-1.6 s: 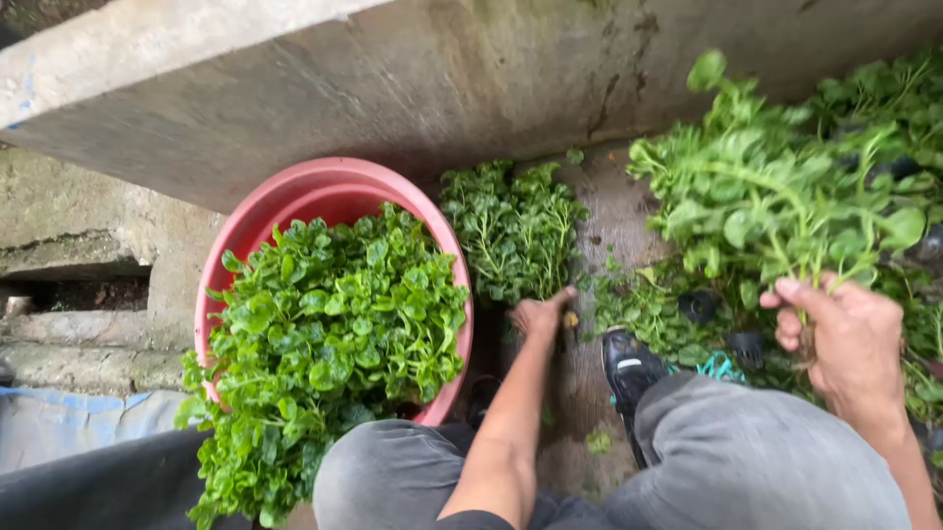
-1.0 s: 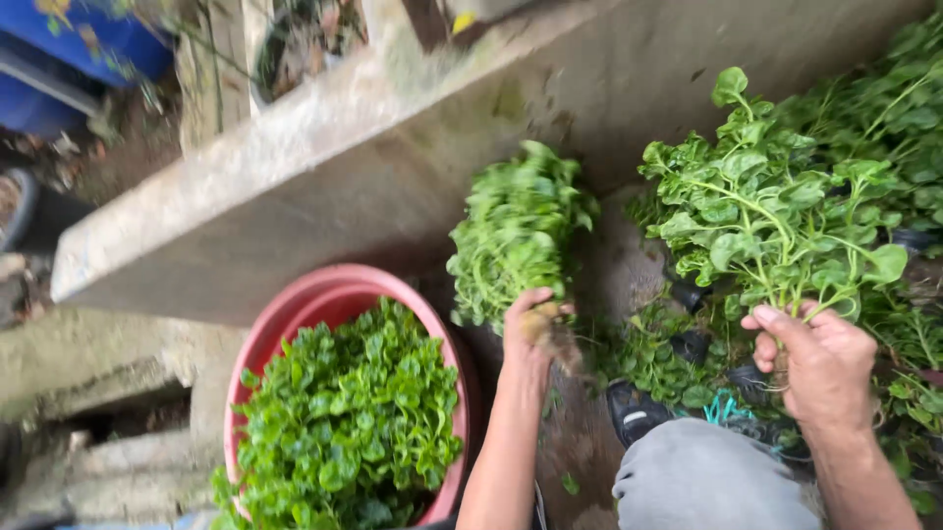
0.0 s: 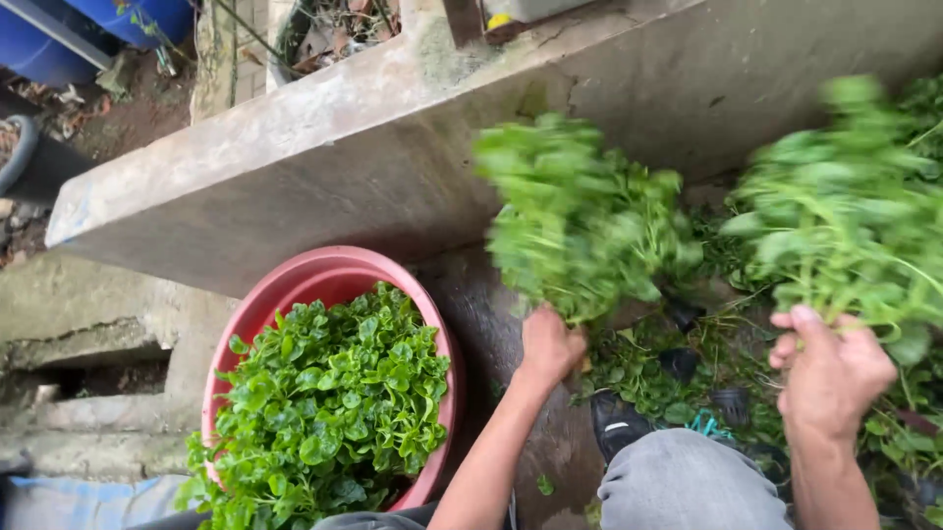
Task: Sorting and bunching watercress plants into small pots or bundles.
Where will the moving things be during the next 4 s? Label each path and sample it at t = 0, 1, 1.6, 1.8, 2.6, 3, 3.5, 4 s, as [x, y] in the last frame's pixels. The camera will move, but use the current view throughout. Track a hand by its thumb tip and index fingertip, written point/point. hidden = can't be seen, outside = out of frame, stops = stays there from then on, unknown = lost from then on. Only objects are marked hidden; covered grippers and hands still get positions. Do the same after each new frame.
large watercress bunch with roots: [575, 228] [617, 267] [622, 260] [603, 288] [659, 272] [603, 161] [551, 238] [526, 238]
small bunch of watercress sprigs: [847, 221] [650, 272] [659, 264] [652, 239] [683, 296] hidden hidden hidden
watercress plant with root plug: hidden hidden hidden hidden hidden hidden [942, 123] [884, 111]
left hand: [575, 326]/[565, 313] [626, 350]/[607, 346] [638, 327]/[646, 336] [645, 332]/[651, 336] [669, 345]/[661, 344] [609, 287]/[611, 274] [576, 318]/[571, 328] [549, 316]/[550, 320]
right hand: [797, 308]/[801, 311] [626, 345]/[633, 357] [643, 344]/[667, 351] [666, 318]/[671, 332] [643, 385]/[661, 392] [669, 305]/[670, 280] [689, 225]/[693, 233] [792, 181]/[817, 184]

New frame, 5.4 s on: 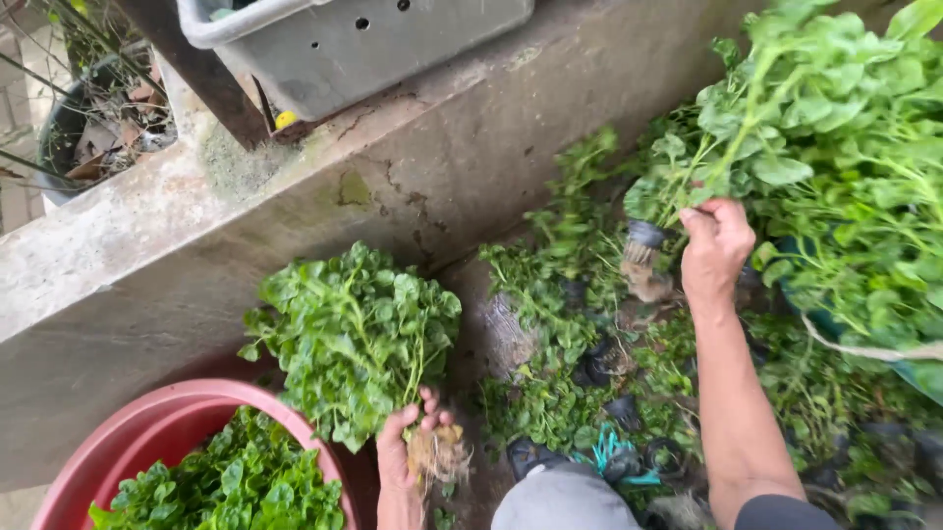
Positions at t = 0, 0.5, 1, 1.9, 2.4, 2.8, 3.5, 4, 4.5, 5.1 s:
large watercress bunch with roots: [361, 346] [424, 343] [434, 324] [416, 449] stops
watercress plant with root plug: [744, 125] [514, 326] [630, 299] [544, 350] [521, 373] [459, 336] [480, 343] [507, 319] [487, 314] [432, 312]
small black net pot: [642, 241] [572, 396] [683, 411] [621, 433] [608, 426] [622, 417] hidden hidden hidden hidden
left hand: [412, 408]/[422, 396] [508, 366]/[519, 350] [495, 386]/[488, 372] [597, 422]/[576, 426] [580, 346]/[588, 353] [521, 311]/[518, 316] [533, 366]/[559, 327] [580, 343]/[577, 326] [574, 334]/[563, 328] [528, 321]/[528, 323]
right hand: [689, 213]/[692, 213] [550, 375]/[553, 358] [680, 383]/[685, 352] [629, 410]/[600, 386] [598, 462]/[615, 417] [666, 447]/[683, 407] [617, 415]/[596, 399] [636, 406]/[644, 353] [619, 410]/[621, 398] [577, 453]/[594, 387]

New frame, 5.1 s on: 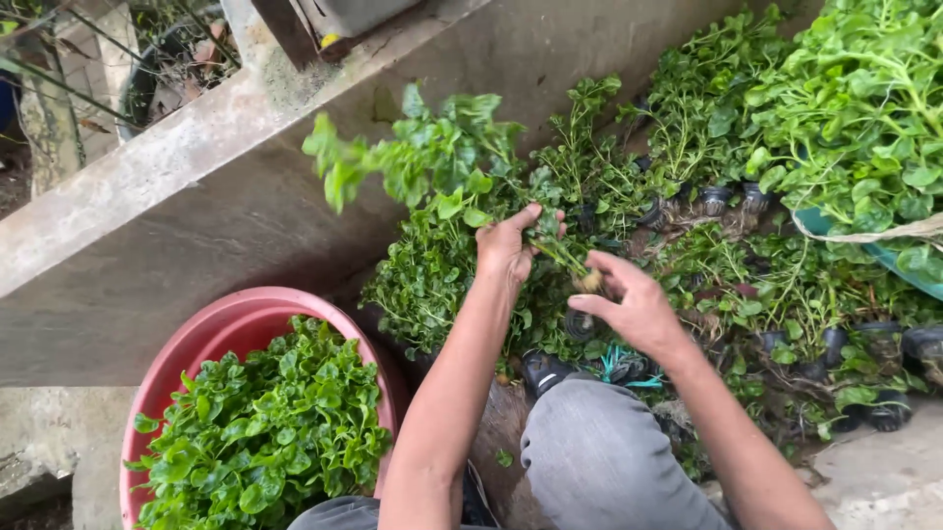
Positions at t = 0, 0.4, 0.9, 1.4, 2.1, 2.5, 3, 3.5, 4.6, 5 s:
large watercress bunch with roots: [430, 287] [430, 287] [430, 287] [430, 287] [445, 288] [443, 270] [420, 282] [427, 235] [405, 236] [406, 243]
watercress plant with root plug: [449, 169] [529, 183] [535, 187] [542, 178] [553, 193] [465, 142] [446, 240] [443, 78] [423, 223] hidden
left hand: [533, 204]/[534, 210] [565, 252]/[584, 257] [550, 221]/[557, 223] [569, 279]/[568, 287] [506, 337]/[485, 338] [489, 310]/[496, 313] [478, 318]/[486, 318] [448, 271]/[496, 256] [489, 270]/[496, 268] [496, 280]/[491, 272]
right hand: [574, 301]/[590, 255] [586, 280]/[577, 283] [579, 278]/[578, 295] [579, 275]/[593, 257] [576, 291]/[575, 295] [513, 230]/[503, 221] [488, 290]/[486, 297] [511, 218]/[499, 218] [488, 280]/[484, 256] [503, 273]/[507, 270]

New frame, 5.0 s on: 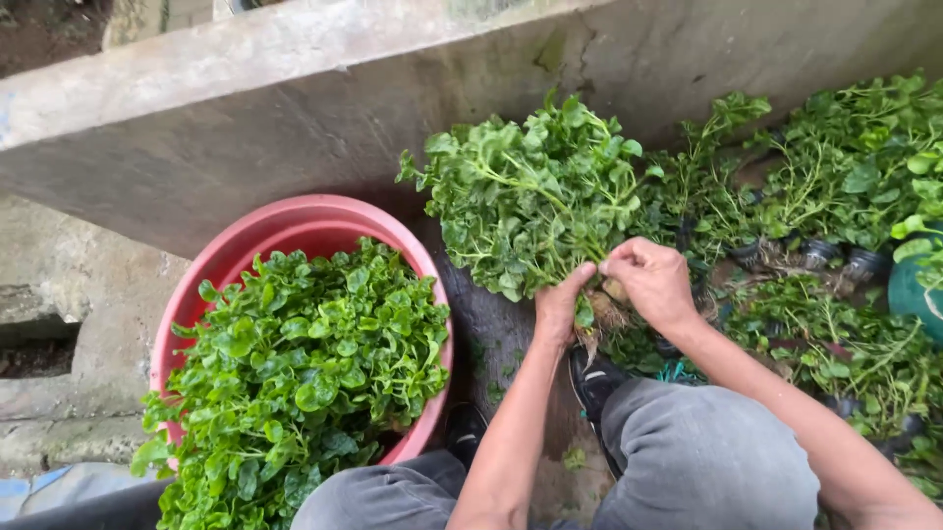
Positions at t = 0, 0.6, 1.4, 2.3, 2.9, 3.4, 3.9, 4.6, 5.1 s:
large watercress bunch with roots: [533, 203] [556, 199] [649, 218] [485, 221] [492, 152] [514, 168] [524, 188] [536, 184] [633, 223]
thin gray-green tie strip: hidden hidden hidden hidden hidden hidden [683, 402] [794, 364] [581, 285]
left hand: [588, 269]/[580, 261] [595, 282]/[591, 271] [630, 308]/[631, 282] [524, 287]/[524, 294] [531, 270]/[527, 273] [552, 282]/[548, 280] [556, 297]/[548, 294] [554, 296]/[554, 294] [653, 302]/[649, 308]
right hand: [608, 265]/[610, 263] [591, 295]/[596, 283] [687, 275]/[683, 249] [687, 345]/[680, 341] [741, 410]/[727, 402] [705, 410]/[704, 409] [699, 401]/[699, 400] [839, 319]/[844, 316] [674, 294]/[654, 281]

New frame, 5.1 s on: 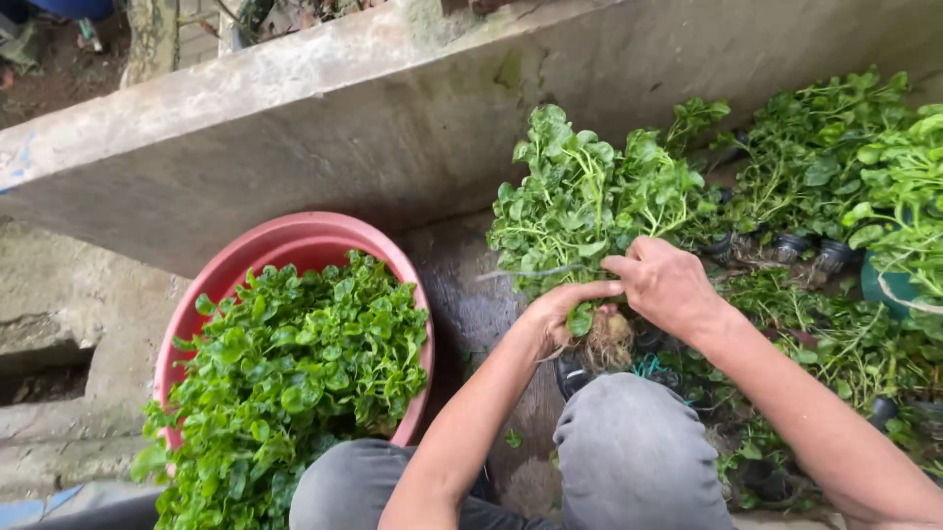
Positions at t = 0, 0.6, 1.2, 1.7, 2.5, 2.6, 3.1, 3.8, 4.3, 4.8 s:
large watercress bunch with roots: [589, 213] [572, 189] [583, 176] [591, 165] [596, 190] [590, 178] [543, 189] [583, 214] [591, 235] [596, 227]
thin gray-green tie strip: [542, 272] hidden hidden [578, 251] [567, 256] [556, 254] [564, 263] hidden hidden [580, 303]
left hand: [616, 286]/[615, 293] [578, 244]/[595, 269] [582, 241]/[592, 245] [588, 231]/[606, 247] [589, 236]/[623, 250] [584, 237]/[618, 248] [566, 260]/[561, 260] [568, 315]/[552, 308] [581, 317]/[561, 318] [588, 320]/[569, 316]
right hand: [627, 273]/[608, 262] [567, 315]/[572, 306] [607, 296]/[612, 305] [615, 280]/[617, 268] [621, 282]/[610, 281] [610, 282]/[600, 283] [586, 278]/[576, 261] [561, 304]/[549, 274] [652, 245]/[646, 239] [581, 294]/[581, 279]

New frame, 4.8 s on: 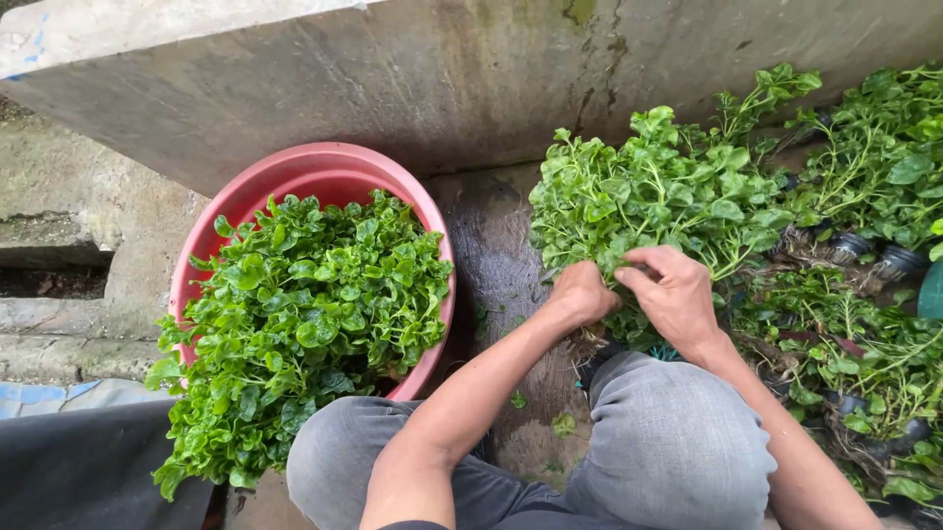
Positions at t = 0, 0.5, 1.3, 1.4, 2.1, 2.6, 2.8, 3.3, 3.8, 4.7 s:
large watercress bunch with roots: [648, 206] [643, 204] [652, 231] [653, 230] [650, 234] [658, 233] [654, 241] [648, 248] [671, 215] [764, 215]
thin gray-green tie strip: [616, 284] [607, 281] [606, 285] [608, 279] [594, 274] [647, 267] [652, 278] [596, 287] [644, 270] [642, 264]
left hand: [619, 303]/[597, 295] [621, 298]/[593, 292] [625, 309]/[597, 309] [628, 295]/[601, 311] [593, 307]/[587, 305] [609, 300]/[590, 293] [599, 297]/[586, 300] [576, 308]/[564, 305] [578, 267]/[577, 268] [641, 238]/[626, 254]
right hand: [622, 275]/[625, 258] [620, 283]/[615, 272] [625, 268]/[620, 262] [619, 273]/[614, 267] [609, 257]/[603, 258] [633, 291]/[627, 299] [637, 287]/[630, 294] [599, 299]/[586, 302] [638, 290]/[627, 293] [590, 188]/[575, 184]

